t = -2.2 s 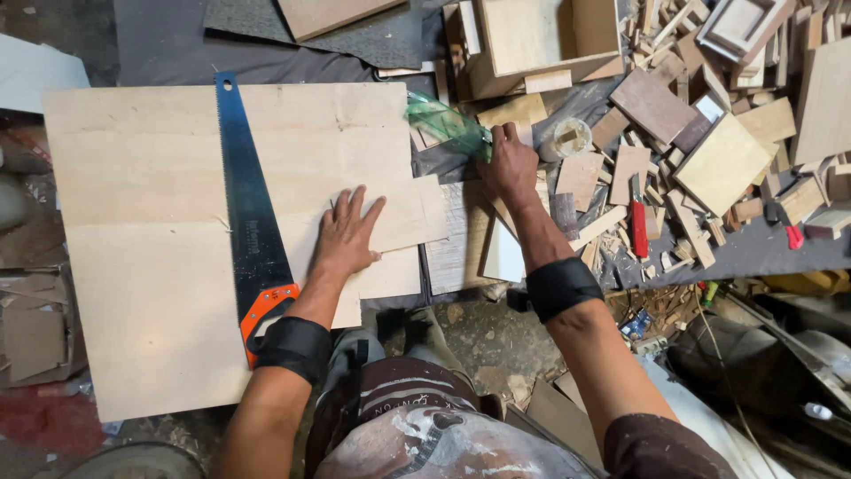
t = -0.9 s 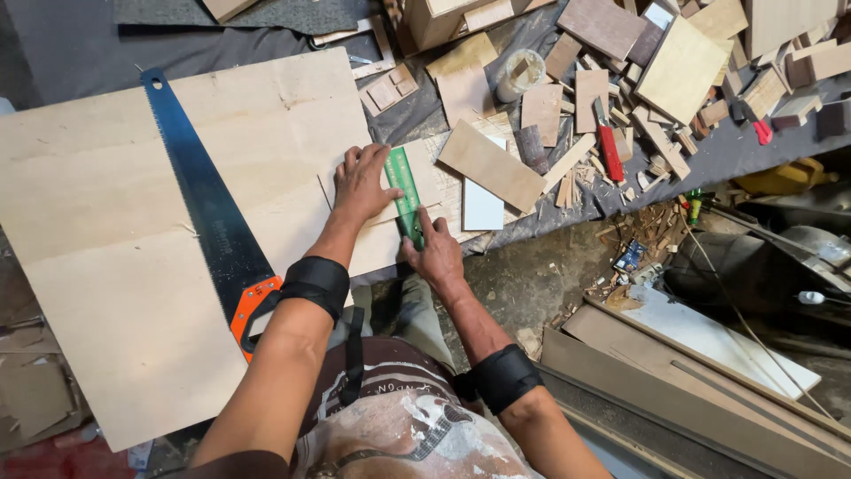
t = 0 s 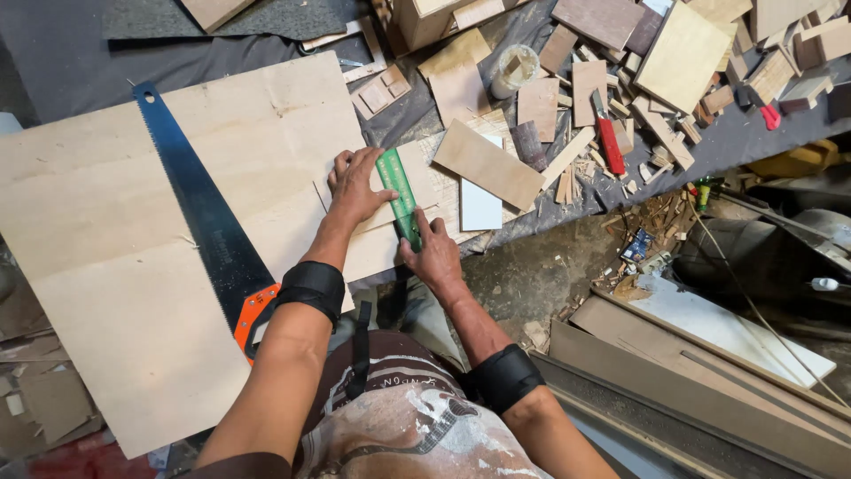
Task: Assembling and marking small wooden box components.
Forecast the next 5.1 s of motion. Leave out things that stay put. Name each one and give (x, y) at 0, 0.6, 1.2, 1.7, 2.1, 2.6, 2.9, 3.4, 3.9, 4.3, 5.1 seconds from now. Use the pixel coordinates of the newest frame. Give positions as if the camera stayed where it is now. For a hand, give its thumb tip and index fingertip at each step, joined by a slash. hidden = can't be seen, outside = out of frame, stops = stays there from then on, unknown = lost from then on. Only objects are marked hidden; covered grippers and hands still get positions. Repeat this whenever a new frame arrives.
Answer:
green plastic ruler: (400, 198) (403, 202) (405, 205) (409, 215) stops
thin dark marking pen: hidden hidden hidden hidden hidden hidden hidden (461, 208) (417, 170) (411, 168) (381, 132)
right hand: (403, 244)/(418, 206) (405, 248)/(425, 209) (411, 237)/(431, 205) (422, 231)/(437, 196) (426, 231)/(436, 198) (428, 232)/(437, 196) (428, 232)/(435, 197) (467, 181)/(458, 180) (422, 178)/(417, 164) (414, 179)/(407, 166) (401, 158)/(391, 145)

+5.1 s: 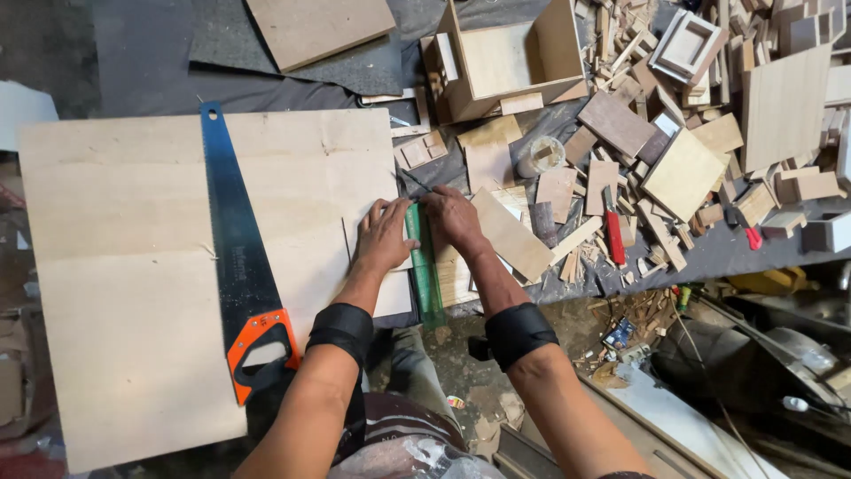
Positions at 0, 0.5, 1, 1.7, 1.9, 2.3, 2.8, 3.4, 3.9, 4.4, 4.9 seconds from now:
green plastic ruler: (424, 263) (425, 264) (425, 265) (425, 263) (424, 263) (423, 262) (424, 262) (423, 266) (418, 258) (321, 256) (306, 260)
hand saw with orange handle: (238, 253) (238, 253) (238, 253) (238, 253) (238, 253) (238, 253) (238, 253) (238, 253) (234, 251) (213, 240) (190, 221)
thin dark marking pen: (418, 184) (451, 206) (437, 220) (454, 259) (447, 223) (438, 218) (464, 267) (477, 267) hidden hidden hidden
left hand: (417, 246)/(407, 200) (419, 246)/(410, 200) (415, 245)/(409, 201) (416, 242)/(409, 200) (412, 242)/(409, 198) (412, 242)/(409, 200) (416, 242)/(410, 199) (295, 291)/(265, 273) (257, 355)/(205, 350) (205, 361)/(176, 353) (183, 349)/(177, 348)
right hand: (431, 210)/(424, 197) (457, 227)/(456, 198) (446, 243)/(438, 219) (467, 275)/(453, 258) (462, 241)/(450, 222) (455, 236)/(439, 217) (477, 283)/(457, 263) (489, 257)/(489, 232) (416, 306)/(419, 269) (344, 310)/(338, 270) (322, 346)/(314, 306)

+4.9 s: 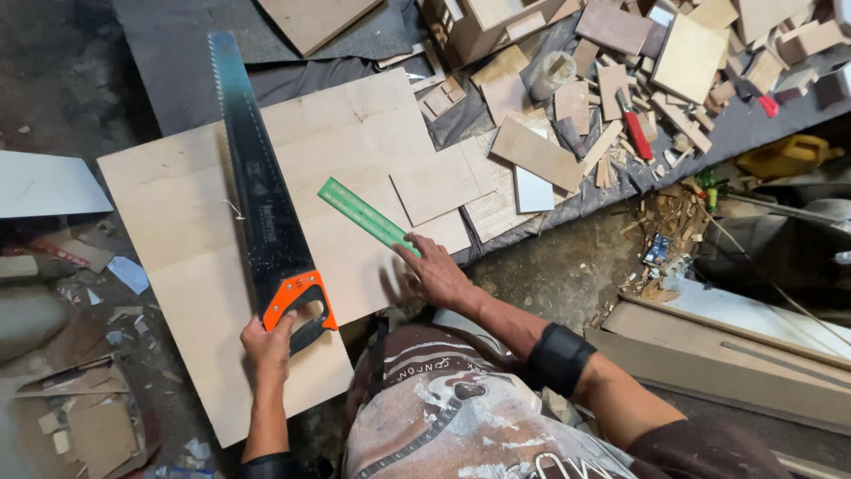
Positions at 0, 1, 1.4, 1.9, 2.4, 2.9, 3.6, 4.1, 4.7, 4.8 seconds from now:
hand saw with orange handle: (265, 206) (447, 211) (497, 203) (545, 236) (522, 252) (499, 239) (503, 239) (583, 284) (570, 291) (573, 270)
small rectangular plywood piece: (435, 185) (435, 185) (435, 185) (441, 181) (448, 184) (442, 177) (437, 182) (436, 286) (318, 321) (359, 299)
left hand: (292, 314)/(286, 314) (510, 309)/(507, 291) (532, 314)/(523, 296) (445, 226)/(437, 203) (450, 223)/(449, 173) (456, 214)/(450, 161) (455, 221)/(458, 161) (438, 328)/(455, 268) (337, 360)/(314, 296) (365, 338)/(364, 274)
right hand: (410, 279)/(395, 244) (523, 294)/(524, 270) (564, 301)/(557, 299) (580, 320)/(584, 317) (536, 348)/(537, 349) (510, 333)/(516, 327) (520, 328)/(528, 309) (591, 385)/(603, 366) (558, 373)/(579, 359) (553, 367)/(574, 353)

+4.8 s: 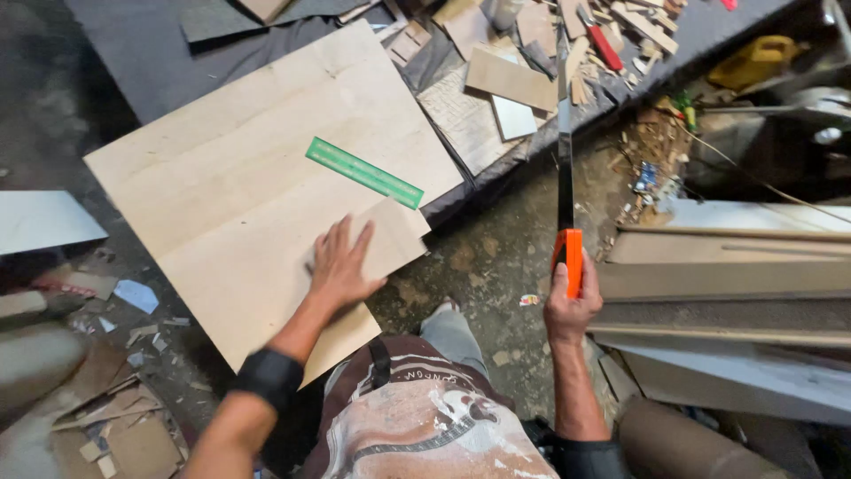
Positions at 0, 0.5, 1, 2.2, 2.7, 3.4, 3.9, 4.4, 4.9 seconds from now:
hand saw with orange handle: (565, 166) (609, 35) outside (564, 10) (564, 10) (564, 10) (564, 10) (564, 10) (570, 35)
small rectangular plywood piece: (368, 250) (465, 131) (489, 91) (481, 111) (481, 111) (482, 112) (419, 191) (423, 188) (429, 190)
large notched plywood sheet: (270, 196) (270, 196) (270, 196) (236, 219) (216, 114) (223, 96) (221, 69) (250, 40) (250, 40)
left hand: (382, 285)/(369, 222) (462, 173)/(477, 110) (472, 140)/(463, 84) (154, 335)/(176, 343) (145, 244)/(173, 251) (183, 219)/(187, 229) (183, 197)/(184, 204) (375, 192)/(385, 163) (398, 207)/(442, 184)
right hand: (564, 266)/(581, 249) (582, 119)/(605, 100) (537, 83)/(557, 49) (410, 166)/(417, 160) (421, 63)/(422, 38) (470, 153)/(463, 91) (392, 217)/(424, 172) (515, 173)/(539, 152) (544, 112)/(549, 87)

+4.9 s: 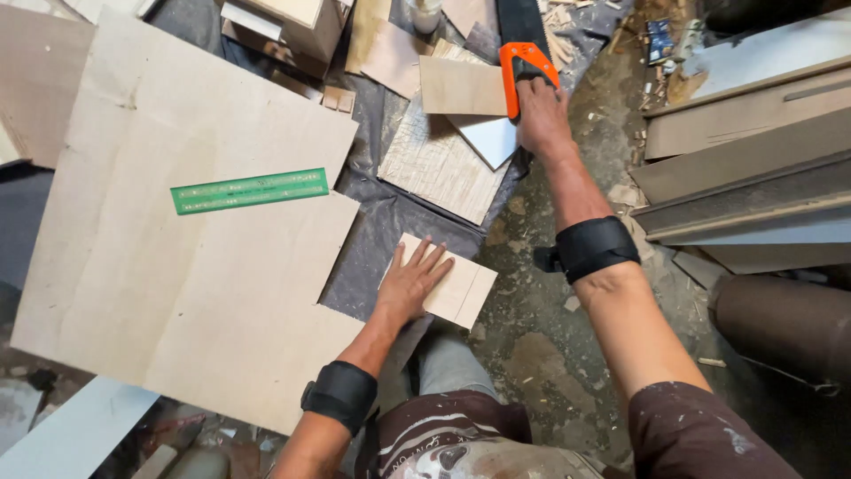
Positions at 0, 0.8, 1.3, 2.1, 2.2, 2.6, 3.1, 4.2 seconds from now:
hand saw with orange handle: (523, 27) (585, 278) (476, 448) (421, 459) (420, 462) (416, 446) (424, 422) (438, 397)
small rectangular plywood piece: (441, 281) (424, 291) (416, 307) stops
left hand: (419, 307)/(451, 260) (404, 307)/(438, 271) (411, 327)/(432, 287) (461, 293)/(446, 280) (462, 293)/(447, 280) (462, 292)/(449, 276) stops
right hand: (527, 117)/(520, 85) (573, 314)/(587, 311) (461, 474)/(465, 469) outside/(419, 464) outside/(417, 467) (383, 477)/(411, 461) (388, 455)/(415, 441) (407, 421)/(435, 405)

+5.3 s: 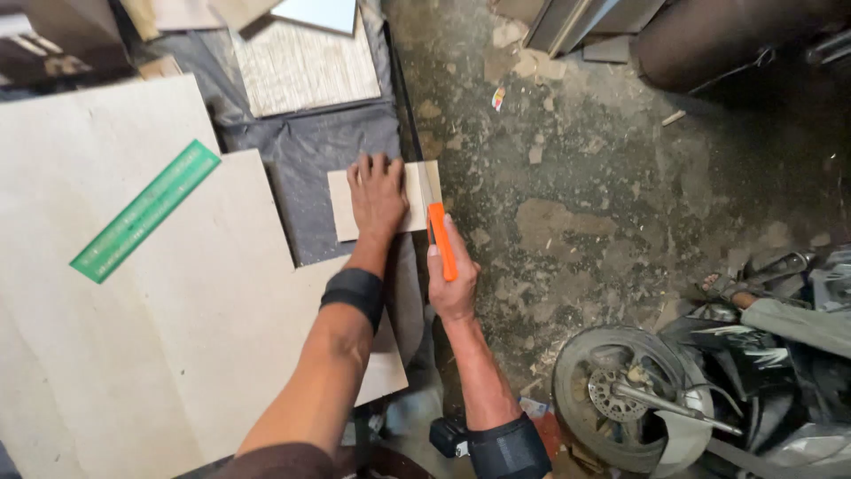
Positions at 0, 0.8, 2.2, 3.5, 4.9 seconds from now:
hand saw with orange handle: (435, 206) (444, 253) (447, 260) (449, 234) (450, 248)
right hand: (438, 241)/(451, 211) (458, 330)/(469, 294) (460, 340)/(470, 306) (458, 305)/(466, 269) (465, 331)/(473, 292)

